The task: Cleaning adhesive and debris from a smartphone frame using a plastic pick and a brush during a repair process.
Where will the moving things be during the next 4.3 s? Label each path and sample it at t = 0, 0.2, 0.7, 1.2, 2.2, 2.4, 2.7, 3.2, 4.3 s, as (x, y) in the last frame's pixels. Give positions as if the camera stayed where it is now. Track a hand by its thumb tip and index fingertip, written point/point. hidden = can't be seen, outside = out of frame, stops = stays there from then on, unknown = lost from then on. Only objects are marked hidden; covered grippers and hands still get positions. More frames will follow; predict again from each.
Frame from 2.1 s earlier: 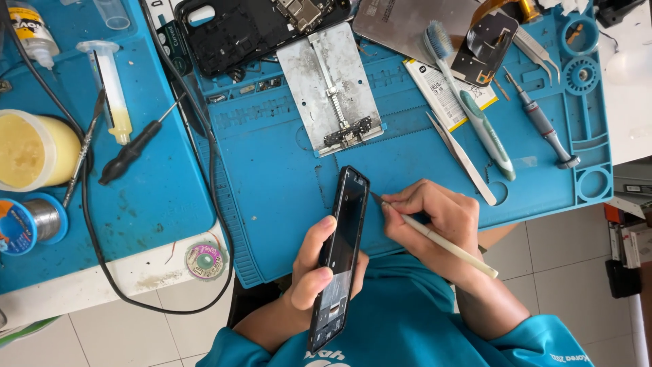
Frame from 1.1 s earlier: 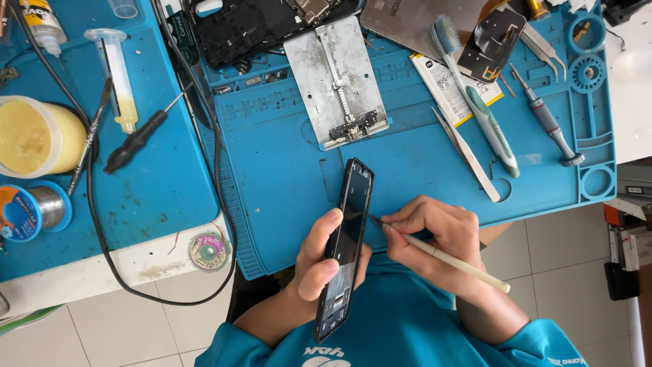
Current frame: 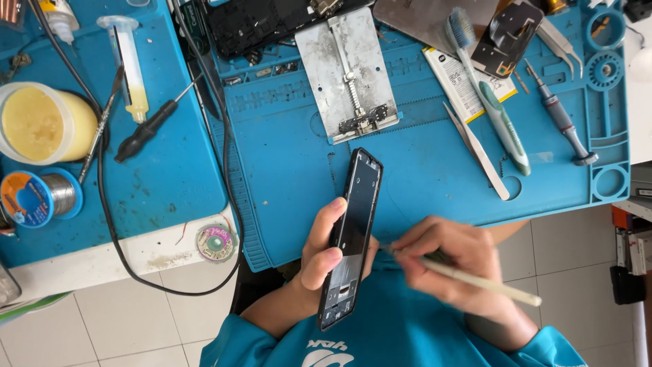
black smartphone frame: (350, 239) (345, 237) (339, 231) (335, 231) (333, 229) (330, 230) (328, 228) (321, 227) (321, 220)
white-handled craft knife: (458, 274) (506, 241) (444, 138) (433, 147) stops
green and white toothbrush: (488, 94) (488, 94) (488, 94) (503, 113) (463, 242) (457, 226) (454, 225) (471, 241) (480, 237)
left hand: (363, 234)/(340, 254) (369, 253)/(335, 255) (371, 239)/(322, 238) (371, 238)/(321, 235) (364, 239)/(317, 231) (364, 243)/(316, 229) (364, 241)/(316, 226) (360, 240)/(305, 204) (362, 234)/(307, 194)
right hand: (403, 254)/(411, 255) (452, 215)/(463, 215) (452, 166)/(468, 152) (529, 142)/(534, 119) (486, 261)/(469, 233) (481, 248)/(465, 217) (486, 254)/(463, 224) (491, 256)/(476, 228) (497, 258)/(492, 234)

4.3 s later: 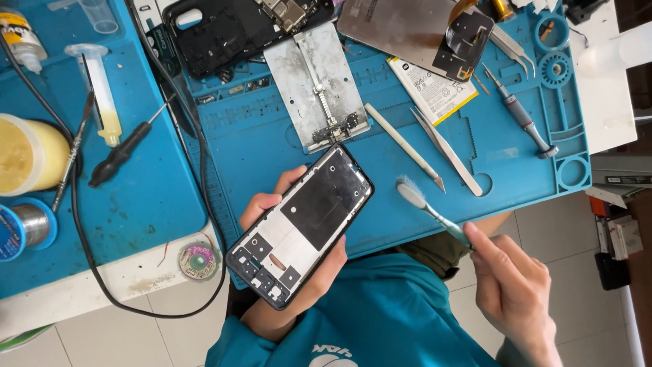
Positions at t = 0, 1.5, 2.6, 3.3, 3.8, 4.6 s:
black smartphone frame: (301, 226) (302, 230) (314, 232) (324, 238) stops
white-handled craft knife: (405, 147) (405, 147) (404, 141) (453, 230) (430, 241) (427, 245)
green and white toothbrush: (458, 232) (439, 232) (481, 119) stops
left hand: (342, 238)/(284, 201) (344, 242)/(286, 205) (352, 246)/(301, 223) (355, 244)/(305, 242) (347, 244)/(305, 241) (348, 238)/(305, 236)
right hand: (477, 252)/(469, 228) (463, 247)/(449, 224) (416, 170)/(415, 152) (422, 218)/(432, 222) (407, 223)/(412, 238) (402, 236)/(406, 242)

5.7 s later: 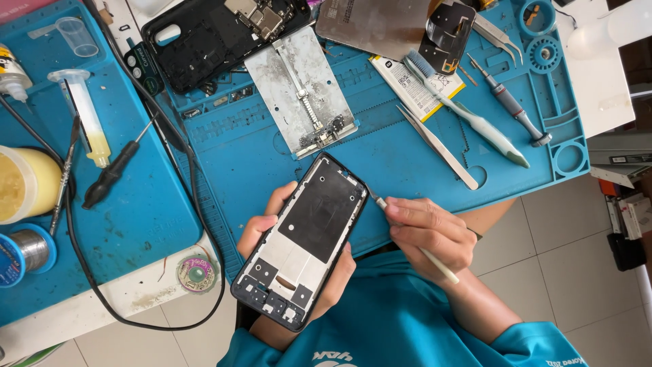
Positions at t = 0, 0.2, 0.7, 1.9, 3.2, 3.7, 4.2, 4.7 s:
black smartphone frame: (302, 242) (302, 243) (303, 244) (312, 246) (312, 248) (313, 247) stops
white-handled craft knife: (413, 236) (420, 234) (424, 241) (415, 245) (416, 241) (440, 232) (402, 206) (425, 203)
left hand: (348, 246)/(281, 219) (348, 247)/(281, 221) (350, 248)/(284, 225) (346, 245)/(289, 236) (348, 245)/(290, 237) (331, 248)/(290, 244) (339, 246)/(299, 252) (352, 247)/(292, 250)
right hand: (392, 233)/(393, 231) (397, 226)/(403, 228) (397, 219)/(407, 230) (393, 230)/(392, 235) (394, 232)/(395, 229) (416, 208)/(411, 204) (368, 187)/(383, 197) (425, 180)/(420, 198)

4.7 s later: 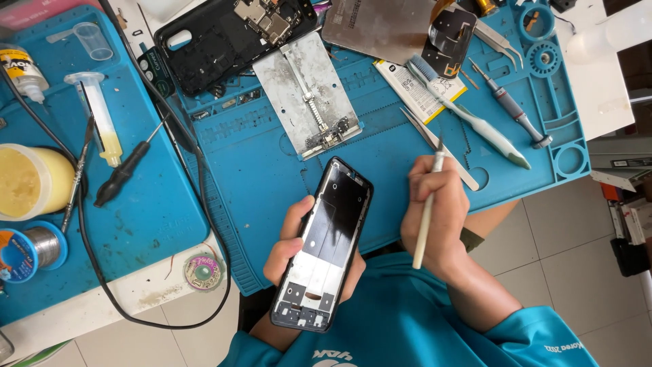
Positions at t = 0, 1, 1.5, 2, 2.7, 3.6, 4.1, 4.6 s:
white-handled craft knife: (429, 202) (444, 221) (428, 244) (427, 242) (417, 237) (421, 239) (424, 235) (451, 228)
left hand: (357, 245)/(299, 246) (359, 245)/(299, 228) (359, 245)/(301, 224) (360, 248)/(301, 224) (355, 245)/(296, 216) (355, 240)/(296, 217) (353, 239)/(297, 215) (358, 246)/(300, 222)
right hand: (429, 179)/(424, 197) (426, 208)/(408, 199) (395, 212)/(393, 218) (394, 208)/(391, 215) (383, 216)/(390, 215) (389, 215)/(399, 216) (387, 214)/(402, 213) (414, 203)/(425, 206)

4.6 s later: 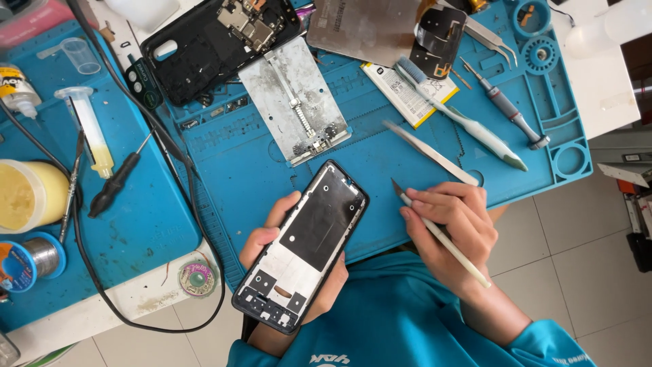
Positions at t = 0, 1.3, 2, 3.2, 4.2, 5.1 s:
white-handled craft knife: (440, 234) (455, 257) (447, 267) (451, 260) (451, 261) (427, 257)
right hand: (402, 209)/(414, 212) (429, 223)/(436, 236) (429, 232)/(431, 242) (432, 221)/(435, 234) (428, 226)/(430, 235) (411, 222)/(413, 232)

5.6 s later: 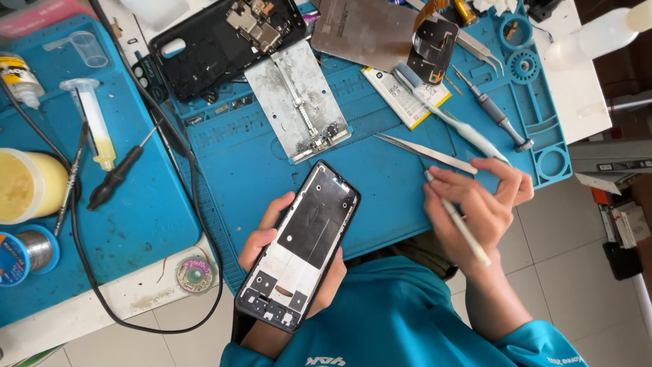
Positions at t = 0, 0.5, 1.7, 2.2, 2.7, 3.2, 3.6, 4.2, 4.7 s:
black smartphone frame: (298, 246) (298, 247) (299, 247) (301, 245) (303, 249) (305, 248) (294, 249) (270, 254) (271, 249)
white-handled craft knife: (452, 212) (449, 205) (458, 243) (476, 235) (494, 236) (496, 231) (440, 259) (426, 261) (399, 265)
straight metal tweezers: (428, 153) (427, 154) (441, 144) stops
left hand: (342, 253)/(281, 232) (340, 254)/(278, 233) (343, 255)/(281, 229) (346, 258)/(285, 229) (346, 257)/(287, 233) (348, 258)/(288, 232) (339, 260)/(271, 232) (306, 268)/(226, 241) (307, 266)/(235, 228)
right hand: (428, 186)/(432, 199) (424, 181)/(425, 186) (428, 213)/(429, 216) (443, 208)/(445, 211) (459, 204)/(465, 213) (464, 201)/(469, 209) (416, 236)/(418, 240) (403, 239)/(404, 244) (371, 241)/(375, 246)

